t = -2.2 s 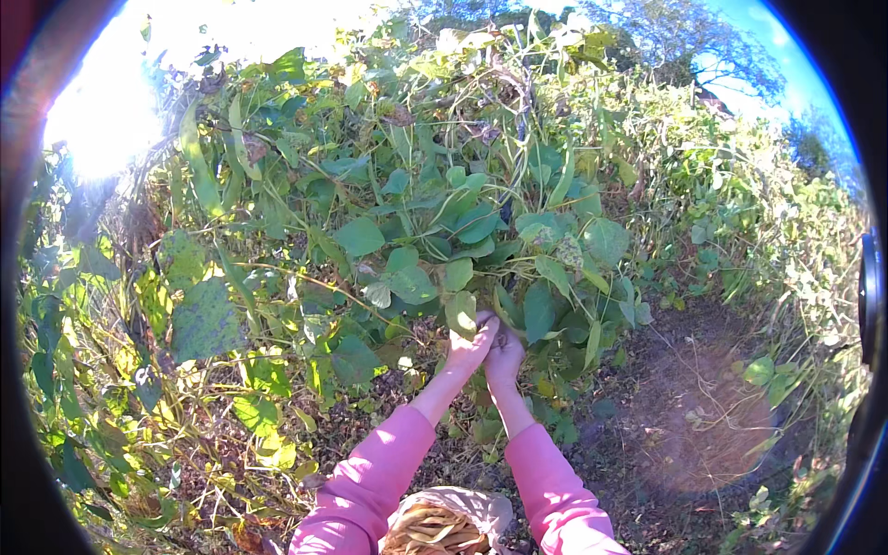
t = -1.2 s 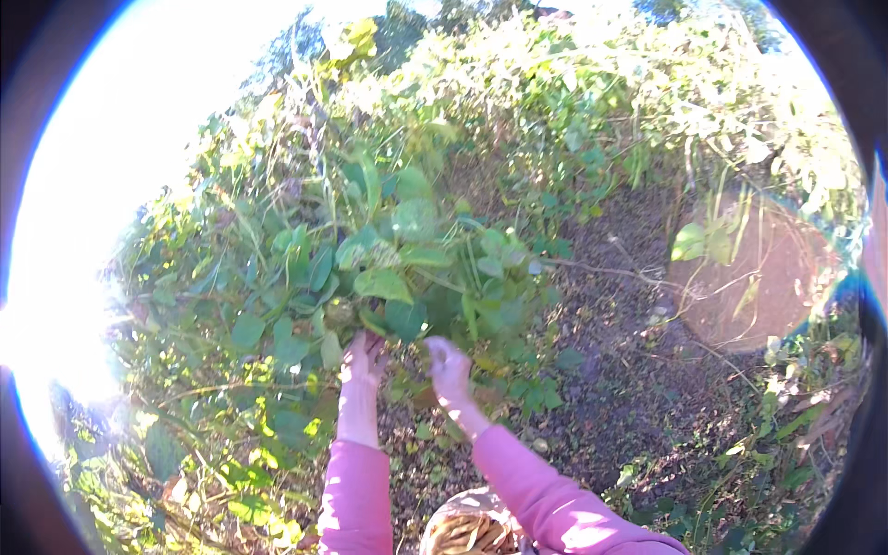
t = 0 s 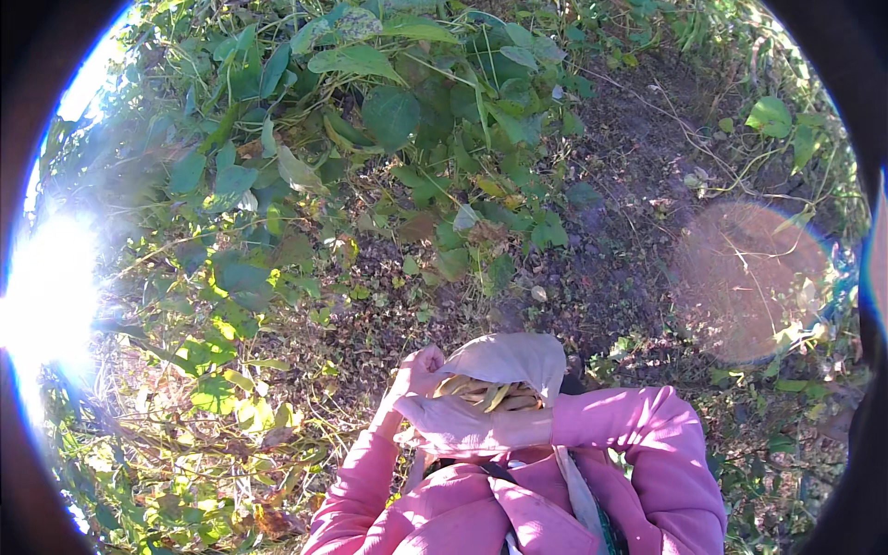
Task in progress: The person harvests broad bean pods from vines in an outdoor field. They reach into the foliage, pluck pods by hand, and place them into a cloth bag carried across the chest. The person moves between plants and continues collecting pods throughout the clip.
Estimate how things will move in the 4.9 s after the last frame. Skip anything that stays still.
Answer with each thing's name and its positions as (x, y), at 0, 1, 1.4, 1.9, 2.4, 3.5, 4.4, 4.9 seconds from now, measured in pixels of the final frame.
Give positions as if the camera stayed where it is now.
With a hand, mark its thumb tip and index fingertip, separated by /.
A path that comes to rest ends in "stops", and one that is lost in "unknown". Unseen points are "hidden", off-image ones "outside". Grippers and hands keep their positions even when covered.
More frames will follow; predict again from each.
beige cloth bag: (488, 393) (529, 387) (533, 401) (532, 404) (555, 388) (559, 390) (589, 355) (577, 358)
left hand: (451, 370)/(439, 367) (486, 355)/(479, 346) (502, 359)/(499, 353) (512, 365)/(507, 360) (488, 289)/(483, 287) (481, 285)/(480, 282) (602, 321)/(596, 312) (592, 329)/(594, 324)
right hand: (412, 441)/(407, 409) (476, 396)/(470, 373) (511, 417)/(499, 382) (512, 404)/(509, 399) (561, 321)/(551, 315) (502, 284)/(501, 279) (659, 307)/(657, 309) (636, 337)/(631, 338)

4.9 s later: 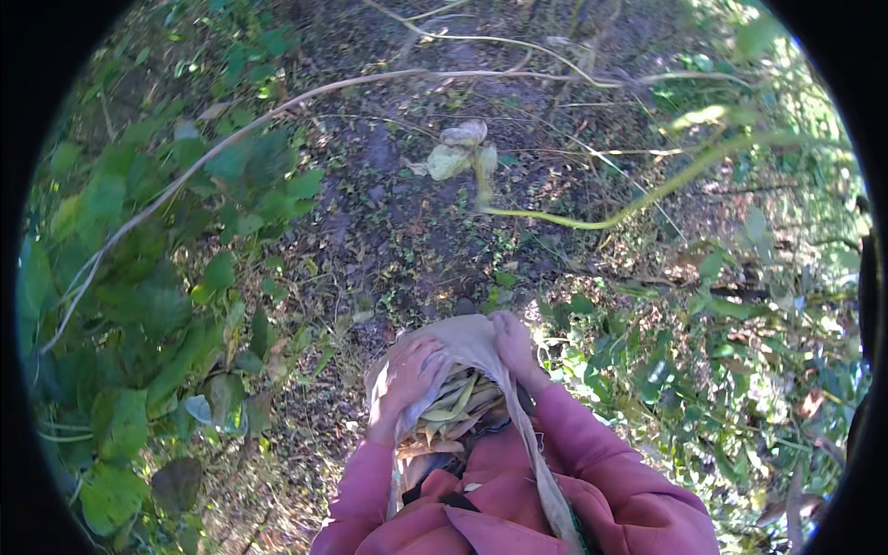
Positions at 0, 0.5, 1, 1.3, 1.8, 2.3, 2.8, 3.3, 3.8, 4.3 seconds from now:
beige cloth bag: (447, 386) (444, 390) (454, 394) (472, 373) (487, 288) (477, 286) stops
left hand: (439, 359)/(438, 346) (428, 360)/(433, 349) (455, 352)/(458, 346) (501, 333)/(497, 329) (507, 262)/(508, 262) (497, 266)/(495, 264) (571, 300)/(572, 298) (571, 293)/(572, 298) (559, 272)/(562, 268) (531, 209)/(526, 189)
right hand: (496, 316)/(492, 315) (492, 337)/(489, 335) (522, 354)/(516, 352) (540, 369)/(539, 362) (528, 306)/(519, 306) (564, 299)/(564, 299) (563, 307)/(566, 301) (558, 296)/(556, 295) (514, 310)/(507, 312) (631, 197)/(633, 199)

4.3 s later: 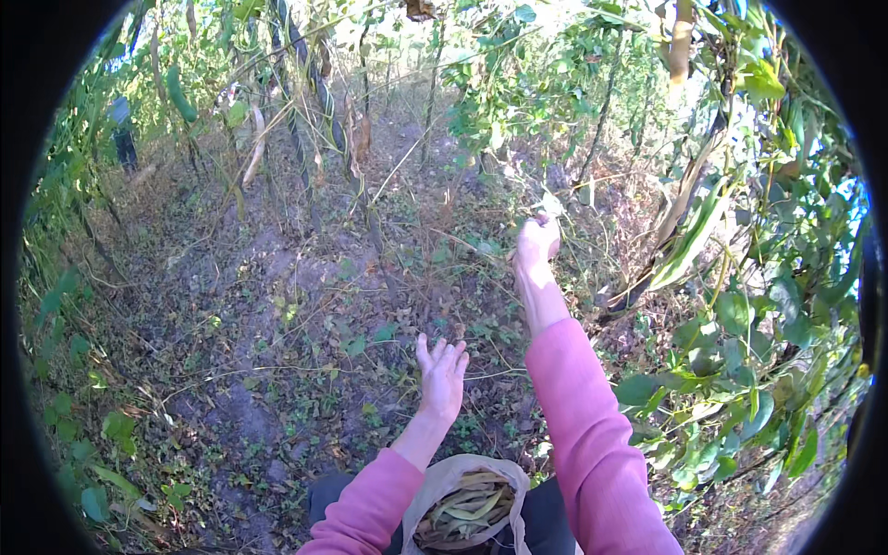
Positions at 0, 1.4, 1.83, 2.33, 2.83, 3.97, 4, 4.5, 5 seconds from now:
small brown bean pod: hidden (490, 336) (560, 415) (639, 248) hidden hidden hidden hidden hidden
straight tan bean pod: (680, 205) (680, 205) (680, 205) (641, 118) (669, 176) (505, 521) (460, 502) hidden hidden
left hand: (449, 349)/(423, 335) (532, 231)/(535, 244) (594, 166)/(579, 132) (632, 135)/(628, 139) (681, 149)/(667, 144) (494, 352)/(497, 344) (477, 382)/(480, 377) (423, 426)/(429, 423) (422, 491)/(429, 476)
right hand: (536, 217)/(541, 216) (502, 297)/(497, 301) (604, 389)/(577, 395) (660, 161)/(648, 164) (684, 135)/(672, 143) (485, 494)/(490, 482) (448, 522)/(460, 506) outside/(398, 543) (416, 536)/(408, 519)

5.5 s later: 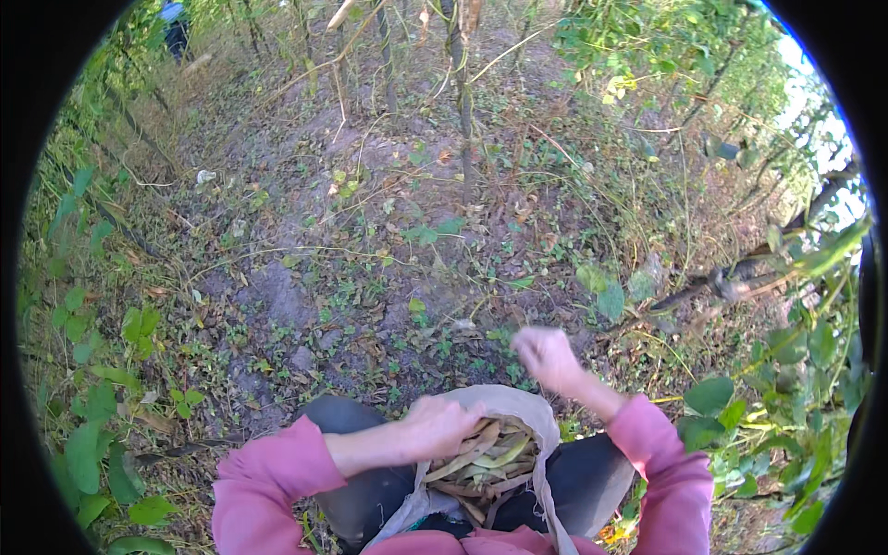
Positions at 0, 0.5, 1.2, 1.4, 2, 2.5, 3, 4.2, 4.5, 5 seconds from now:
beige cloth bag: (483, 447) (475, 398) (481, 391) (487, 401) (532, 445) (535, 459) (531, 416) hidden hidden hidden
left hand: (462, 433)/(474, 411) (441, 460)/(438, 443) (442, 459)/(443, 438) (452, 461)/(450, 446) (464, 458)/(470, 439) (462, 430)/(454, 399) (485, 374)/(480, 370) outside unknown
right hand: (521, 349)/(521, 349) (525, 238)/(539, 239) (528, 207)/(529, 212) (531, 203)/(528, 214) (505, 243)/(502, 258) (505, 258)/(510, 258) (532, 309)/(531, 308) (819, 350)/(801, 332) unknown

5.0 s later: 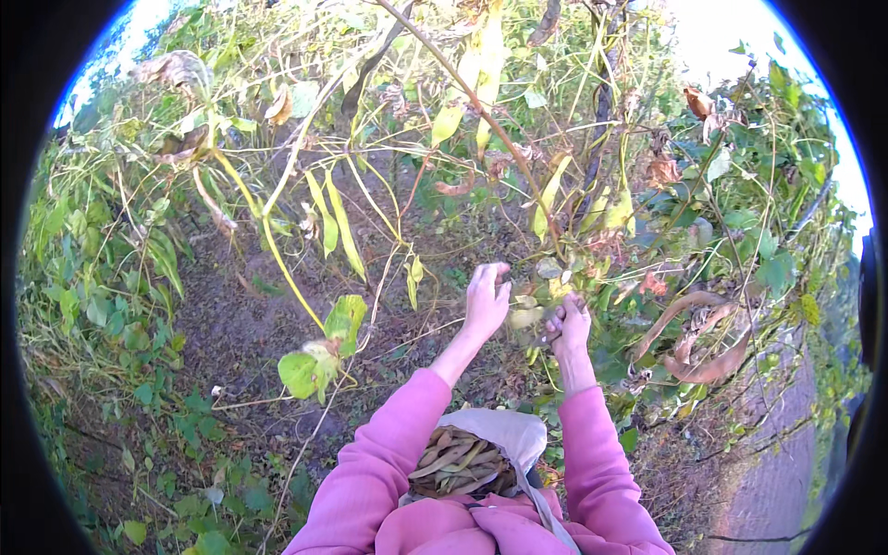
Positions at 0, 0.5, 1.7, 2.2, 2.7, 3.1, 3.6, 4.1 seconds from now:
long yellowish bean pod: hidden hidden (516, 295) (567, 351) (625, 403) (663, 394) (689, 336) (680, 339)
curved brown bean pod: (672, 311) (672, 311) (672, 311) (672, 311) (672, 311) (672, 311) (672, 311) (630, 330)
left hand: (504, 285)/(505, 268) (516, 269)/(521, 273) (511, 270)/(507, 267) (494, 253)/(488, 250) (503, 322)/(502, 314) (664, 250)/(648, 245) (721, 263)/(703, 274) (626, 280)/(610, 286)
right hand: (565, 295)/(568, 293) (545, 321)/(538, 322) (513, 294)/(513, 289) (614, 367)/(602, 353) (692, 380)/(679, 380) (703, 317)/(696, 320) (681, 305)/(674, 294) (632, 323)/(635, 320)

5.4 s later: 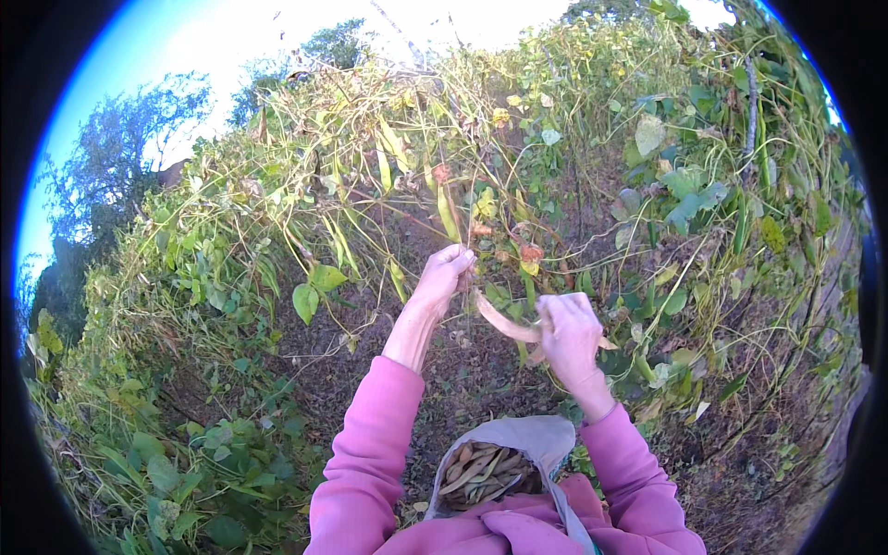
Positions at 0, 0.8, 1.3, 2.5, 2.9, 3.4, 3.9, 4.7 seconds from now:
beige cloth bag: (499, 466) (499, 466) (499, 466) (513, 478) (513, 469) (498, 460) (516, 454) (516, 454)
long yellowish bean pod: (594, 340) (559, 391) (539, 417) hidden hidden hidden hidden hidden
curved brown bean pod: (505, 323) (510, 352) (511, 408) hidden hidden hidden hidden hidden
curled reddish-brown bean pod: (536, 352) (527, 364) (524, 410) hidden hidden hidden hidden hidden
left hand: (474, 252)/(472, 264) (486, 272)/(483, 286) (441, 355)/(430, 346) (461, 458)/(458, 454) (456, 445)/(456, 440) (450, 442)/(449, 436) (581, 322)/(583, 312) (556, 282)/(553, 280)
right hand: (544, 306)/(544, 301) (499, 315)/(505, 317) (530, 373)/(526, 381) (503, 485)/(487, 464) (482, 470)/(468, 460) (584, 287)/(581, 277) (546, 284)/(551, 285) (561, 282)/(565, 280)

